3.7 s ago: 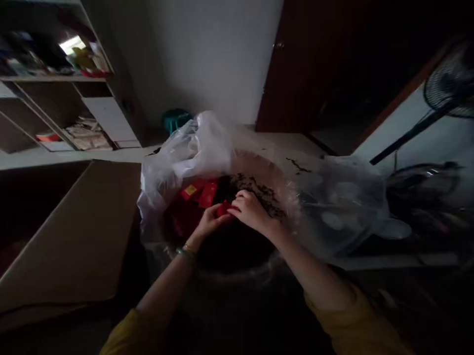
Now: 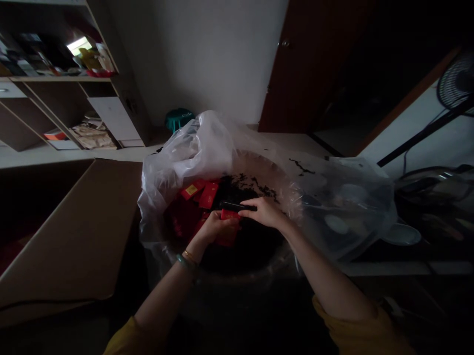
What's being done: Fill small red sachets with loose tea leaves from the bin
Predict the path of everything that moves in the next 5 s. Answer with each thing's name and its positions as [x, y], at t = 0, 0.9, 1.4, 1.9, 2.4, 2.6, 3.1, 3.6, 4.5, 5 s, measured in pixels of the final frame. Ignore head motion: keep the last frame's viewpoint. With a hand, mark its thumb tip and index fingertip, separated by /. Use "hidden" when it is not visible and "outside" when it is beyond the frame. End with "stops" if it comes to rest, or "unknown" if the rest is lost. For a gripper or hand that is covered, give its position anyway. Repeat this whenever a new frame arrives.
red sachet with gold label: [228, 228] [228, 230] [223, 226] [224, 227] [212, 184] stops
black handheld heat sealer: [240, 206] [240, 207] [255, 206] [253, 207] [251, 208] stops
red sachet with gold label: hidden hidden hidden hidden hidden hidden [189, 222] [217, 218] [223, 215] [231, 214]
left hand: [240, 220]/[237, 219] [239, 217]/[237, 217] [228, 205]/[227, 205] [226, 204]/[230, 207] [200, 218]/[200, 219] [201, 232]/[199, 229] [194, 210]/[194, 209] [220, 220]/[218, 226] [216, 215]/[216, 213] [217, 215]/[223, 205]
right hand: [239, 213]/[237, 204] [239, 213]/[237, 204] [252, 209]/[254, 205] [227, 207]/[229, 210] [219, 186]/[220, 185] [213, 198]/[213, 194] [215, 215]/[213, 211] [232, 212]/[222, 207] [235, 210]/[239, 215] [229, 218]/[228, 215]

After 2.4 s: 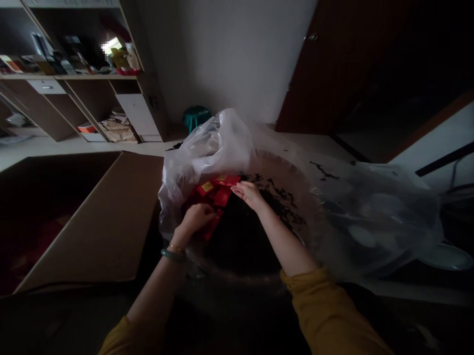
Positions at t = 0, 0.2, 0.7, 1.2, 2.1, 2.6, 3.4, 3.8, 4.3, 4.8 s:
red sachet with gold label: hidden hidden [205, 217] [234, 216] [240, 213] [249, 214] [240, 215] [220, 208] stops
left hand: [216, 214]/[215, 215] [215, 228]/[214, 225] [211, 206]/[210, 205] [237, 218]/[234, 225] [233, 213]/[232, 211] [236, 213]/[240, 204] [236, 222]/[241, 204] [224, 215]/[219, 201] [221, 214]/[214, 200] [224, 216]/[218, 202]
right hand: [236, 184]/[237, 183] [229, 196]/[229, 192] [231, 213]/[229, 209] [249, 212]/[239, 206] [253, 210]/[257, 216] [247, 217]/[245, 214] unknown

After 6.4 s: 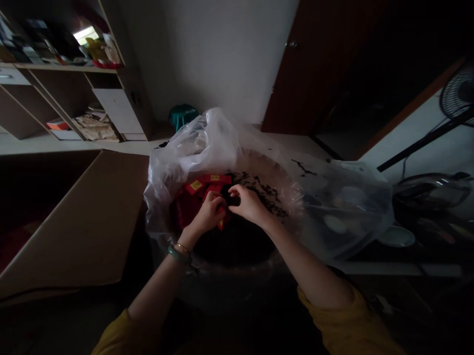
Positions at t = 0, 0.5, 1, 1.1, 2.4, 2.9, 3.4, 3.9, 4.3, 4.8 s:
red sachet with gold label: [221, 216] [220, 216] [223, 209] [225, 206] [227, 208] [226, 209] [223, 220] [226, 225] [221, 215] [223, 214]
left hand: [222, 209]/[225, 207] [222, 207]/[225, 206] [226, 212]/[223, 199] [228, 218]/[220, 195] [232, 220]/[225, 214] [233, 218]/[229, 207] [226, 205]/[224, 205] [237, 221]/[234, 217] [233, 219]/[230, 212] [234, 219]/[230, 214]
right hand: [230, 208]/[227, 194] [231, 203]/[226, 195] [231, 209]/[226, 196] [232, 207]/[227, 196] [228, 208]/[229, 206] [227, 207]/[227, 199] [230, 204]/[230, 205] [228, 206]/[229, 208] [258, 204]/[257, 195] [254, 207]/[255, 197]

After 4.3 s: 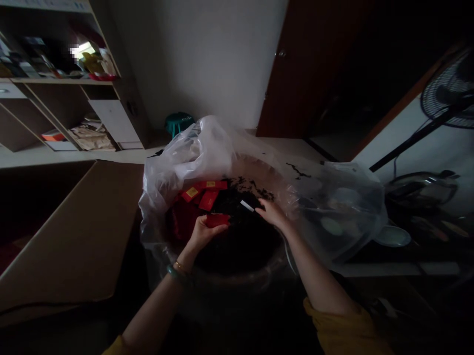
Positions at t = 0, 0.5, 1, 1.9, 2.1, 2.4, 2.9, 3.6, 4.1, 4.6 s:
black handheld heat sealer: [253, 210] [254, 204] [232, 214] [233, 214] [233, 215] [235, 210] [248, 210] stops
red sachet with gold label: [217, 222] [218, 221] [222, 230] [224, 234] [224, 235] [222, 233] [218, 231] [190, 202] stops
left hand: [229, 226]/[226, 219] [229, 226]/[226, 220] [236, 226]/[231, 224] [237, 226]/[232, 226] [233, 222]/[230, 222] [231, 218]/[227, 216] [220, 209]/[220, 216] [184, 191]/[187, 191] [196, 241]/[194, 234] [191, 232]/[190, 234]
right hand: [255, 209]/[253, 200] [251, 212]/[251, 202] [233, 223]/[230, 211] [234, 221]/[230, 212] [235, 220]/[231, 211] [235, 218]/[234, 206] [244, 210]/[244, 205] [231, 199]/[229, 198] [231, 216]/[229, 217] [238, 219]/[234, 220]

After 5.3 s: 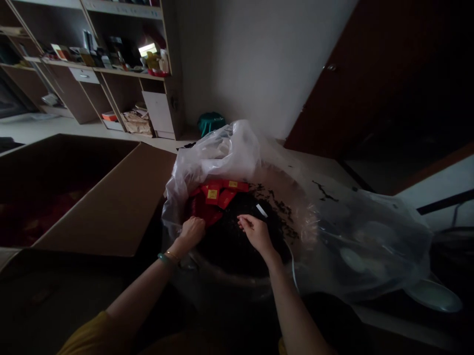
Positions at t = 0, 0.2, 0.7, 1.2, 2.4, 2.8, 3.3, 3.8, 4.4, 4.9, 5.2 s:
red sachet with gold label: hidden hidden hidden hidden [229, 226] [232, 231] [233, 216] [235, 219] [231, 221] [230, 226] [220, 217]
left hand: [202, 229]/[201, 230] [204, 230]/[202, 228] [195, 214]/[196, 217] [194, 223]/[195, 225] [228, 222]/[229, 216] [231, 222]/[235, 217] [226, 216]/[227, 210] [223, 210]/[229, 210] [227, 221]/[221, 200] [225, 232]/[231, 218] [220, 223]/[222, 208]
right hand: [241, 219]/[236, 218] [240, 220]/[235, 219] [239, 221]/[234, 220] [238, 222]/[233, 221] [236, 219]/[240, 209] [242, 220]/[239, 207] [243, 220]/[242, 217] [241, 219]/[233, 219] [240, 216]/[227, 219] [240, 217]/[224, 228] [245, 194]/[240, 197]

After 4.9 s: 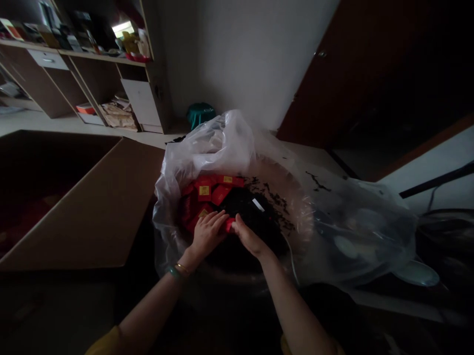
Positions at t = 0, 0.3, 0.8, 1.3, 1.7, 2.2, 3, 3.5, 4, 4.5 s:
red sachet with gold label: [227, 225] [216, 216] [208, 213] [211, 214] [214, 214] [224, 212] [225, 213] [218, 210] [216, 208] [221, 209]
handful of dark tea leaves: hidden hidden hidden hidden [239, 215] [237, 201] [230, 203] hidden hidden hidden
handful of dark tea leaves: hidden hidden hidden hidden hidden hidden hidden hidden [229, 226] [233, 198]
left hand: [222, 231]/[228, 215] [216, 221]/[217, 207] [212, 218]/[207, 202] [214, 219]/[210, 203] [217, 222]/[215, 204] [227, 219]/[225, 203] [228, 221]/[225, 205] [223, 215]/[216, 203] [221, 213]/[215, 199] [225, 216]/[220, 202]
right hand: [238, 216]/[221, 227] [241, 190]/[236, 193] [215, 231]/[219, 220] [225, 241]/[225, 221] [234, 217]/[232, 214] [231, 207]/[229, 202] [231, 209]/[226, 199] [234, 237]/[234, 210] [228, 236]/[223, 229] [228, 202]/[226, 196]

